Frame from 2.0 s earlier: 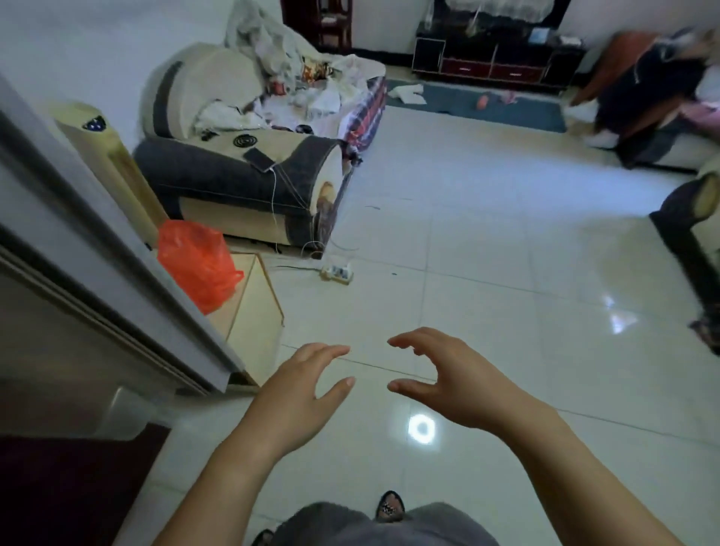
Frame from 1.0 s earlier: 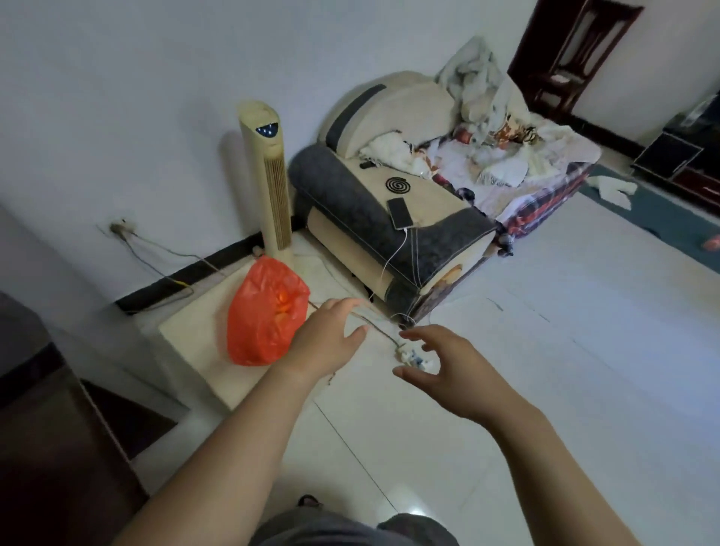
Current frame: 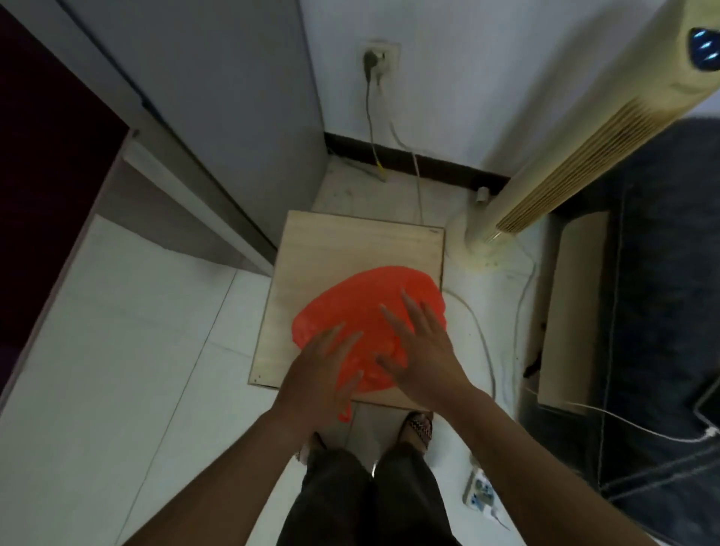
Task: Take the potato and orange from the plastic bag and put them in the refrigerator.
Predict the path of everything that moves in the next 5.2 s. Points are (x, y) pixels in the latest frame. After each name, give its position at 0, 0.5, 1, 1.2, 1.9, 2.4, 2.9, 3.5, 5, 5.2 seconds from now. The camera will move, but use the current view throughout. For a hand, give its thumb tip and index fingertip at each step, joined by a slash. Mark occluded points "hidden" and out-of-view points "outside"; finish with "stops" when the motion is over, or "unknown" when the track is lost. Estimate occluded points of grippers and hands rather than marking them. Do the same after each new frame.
red plastic bag: (369, 321) (358, 316) (368, 315) (370, 312) (375, 323) (380, 321) (375, 317) (375, 317) (388, 314) (384, 320)
orange: hidden (387, 301) (387, 301) (387, 301) (409, 322) (416, 328) (396, 310) (401, 288) (439, 315) (437, 318)
left hand: (366, 367)/(362, 324) (363, 332)/(355, 300) (371, 333)/(365, 292) (375, 326)/(370, 288) (411, 334)/(410, 296) (423, 353)/(426, 305) (407, 341)/(396, 287) (375, 332)/(362, 275) (391, 361)/(397, 329) (378, 379)/(384, 353)
right hand: (369, 351)/(381, 299) (386, 290)/(388, 278) (405, 297)/(402, 280) (413, 295)/(413, 276) (422, 323)/(426, 305) (448, 328)/(447, 309) (430, 322)/(430, 297) (391, 305)/(413, 261) (424, 330)/(450, 292) (423, 331)/(448, 295)

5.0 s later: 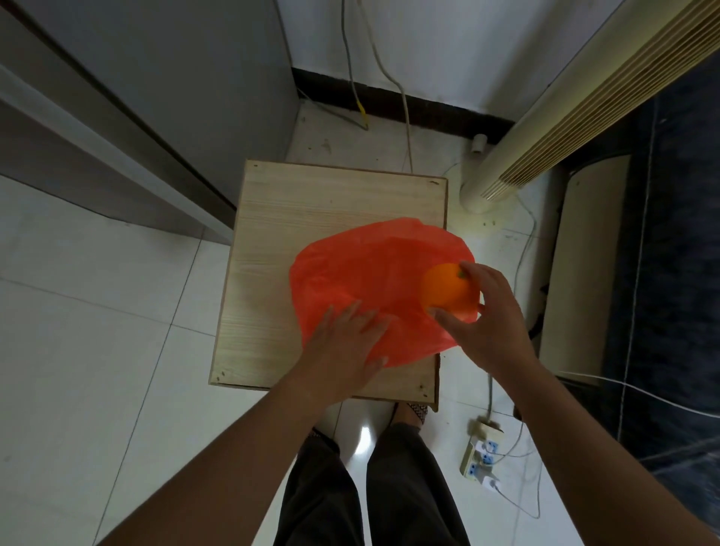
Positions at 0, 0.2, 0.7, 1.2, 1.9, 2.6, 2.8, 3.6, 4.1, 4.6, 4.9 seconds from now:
red plastic bag: (380, 290) (376, 299) (364, 300) (377, 301) (377, 301) (377, 301) (377, 301) (377, 301) (377, 301) hidden hidden
orange: (450, 292) (447, 295) (419, 292) (444, 317) (442, 329) (480, 338) (513, 357) hidden hidden hidden hidden
yellow potato: hidden (384, 332) (384, 332) (386, 337) (387, 351) (411, 316) (402, 344) hidden hidden hidden hidden
left hand: (388, 351)/(393, 309) (372, 378)/(378, 340) (364, 368)/(370, 338) (394, 343)/(395, 307) (392, 372)/(400, 326) (431, 335)/(409, 271) (435, 368)/(398, 280) unknown
right hand: (429, 311)/(461, 260) (428, 313)/(458, 264) (401, 306)/(428, 261) (423, 335)/(456, 291) (424, 346)/(454, 301) (460, 366)/(492, 299) (491, 402)/(526, 305) unknown

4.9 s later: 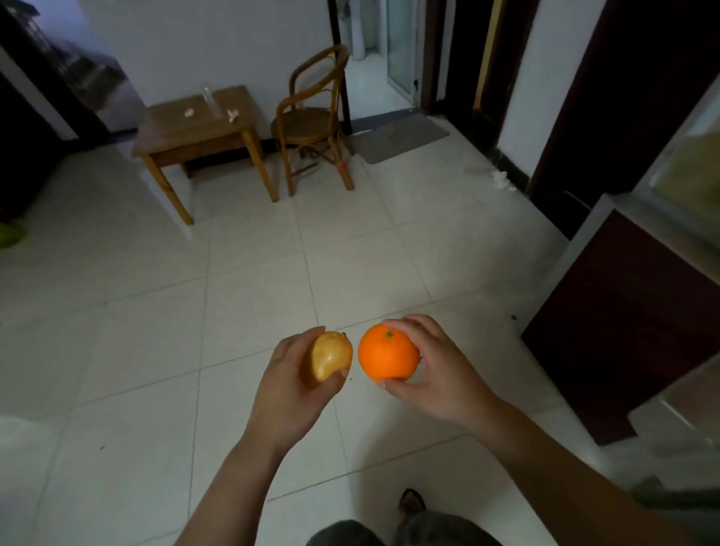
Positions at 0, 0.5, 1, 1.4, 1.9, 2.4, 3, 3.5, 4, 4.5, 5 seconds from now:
orange: (388, 353) (460, 227) (578, 173) outside outside outside outside outside outside outside outside
yellow potato: (331, 356) (412, 224) (526, 157) (669, 136) outside outside outside outside stops
left hand: (346, 373)/(328, 327) (423, 229)/(418, 197) (532, 156)/(542, 125) (675, 135)/(694, 109) outside outside outside outside outside outside outside
right hand: (380, 383)/(384, 322) (444, 241)/(465, 203) (556, 179)/(604, 149) (708, 141)/outside outside outside outside outside outside outside outside

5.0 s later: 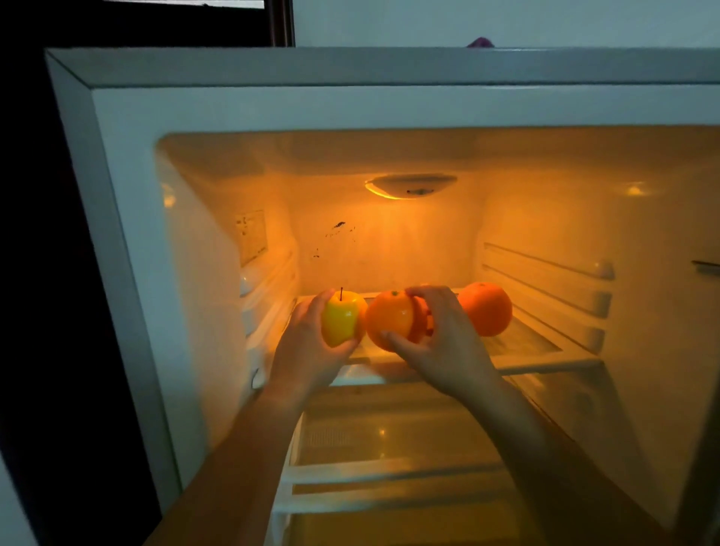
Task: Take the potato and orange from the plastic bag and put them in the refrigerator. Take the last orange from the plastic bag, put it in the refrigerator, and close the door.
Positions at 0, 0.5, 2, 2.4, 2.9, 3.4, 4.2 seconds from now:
left hand: (360, 336)/(334, 286) (354, 330)/(327, 282) (365, 405)/(337, 339) outside unknown
right hand: (382, 334)/(404, 289) (377, 345)/(387, 294) (395, 407)/(416, 347) outside unknown

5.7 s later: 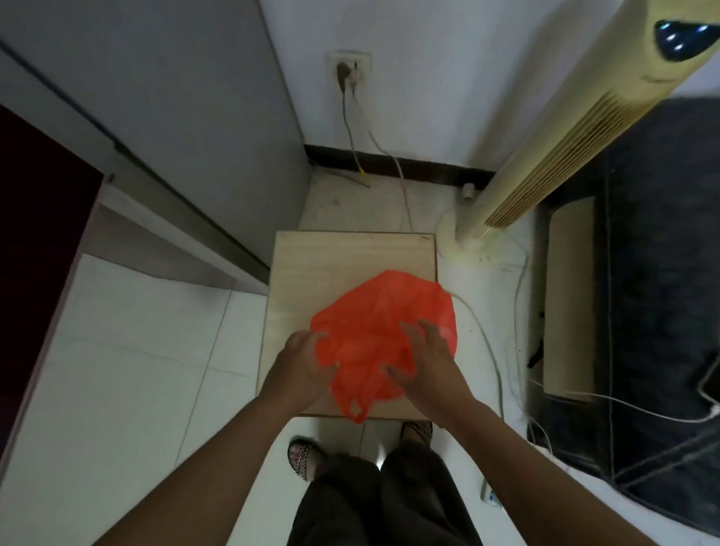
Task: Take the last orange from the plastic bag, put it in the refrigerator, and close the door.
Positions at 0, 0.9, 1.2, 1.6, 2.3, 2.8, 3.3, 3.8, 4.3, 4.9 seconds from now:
red plastic bag: (382, 335) (390, 328) (380, 329) (379, 328) (376, 331) (372, 337) (365, 320) (350, 318) (347, 341) (346, 347)
orange: hidden hidden hidden hidden (368, 352) (368, 352) (368, 352) (363, 344) (391, 337) (367, 317)
left hand: (339, 359)/(328, 327) (341, 344)/(333, 321) (332, 345)/(320, 313) (375, 367)/(362, 327) (357, 372)/(351, 337) (353, 398)/(351, 346) (358, 390)/(353, 346) (346, 394)/(352, 366) (341, 377)/(331, 335) (359, 387)/(346, 345)
right hand: (383, 360)/(402, 314) (388, 362)/(412, 321) (374, 352)/(390, 314) (386, 355)/(400, 323) (381, 376)/(388, 341) (392, 393)/(397, 362) (394, 364)/(387, 334) (363, 381)/(376, 335) (386, 377)/(398, 338) (356, 337)/(364, 291)

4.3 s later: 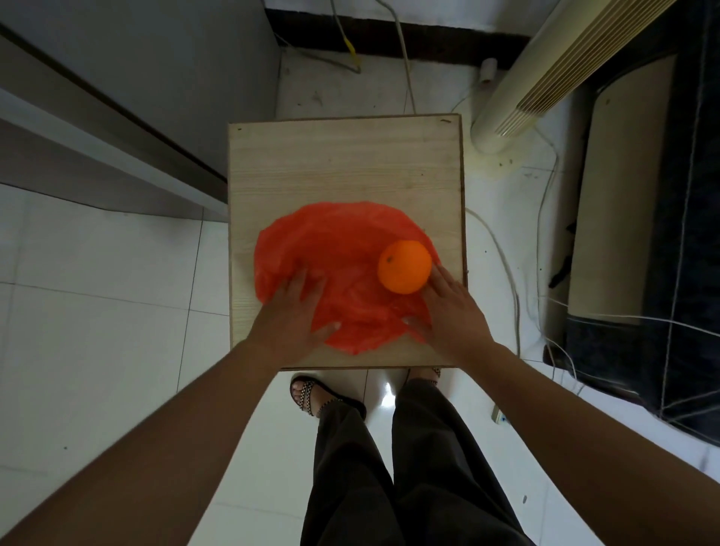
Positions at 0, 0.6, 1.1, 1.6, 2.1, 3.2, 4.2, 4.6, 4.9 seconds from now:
orange: (404, 267) (369, 240) (407, 278) hidden hidden hidden hidden hidden hidden
left hand: (339, 322)/(321, 269) (364, 336)/(342, 282) (354, 307)/(336, 257) (445, 529)/(461, 420) unknown
right hand: (398, 319)/(412, 267) (355, 270)/(363, 204) (381, 315)/(403, 232) unknown

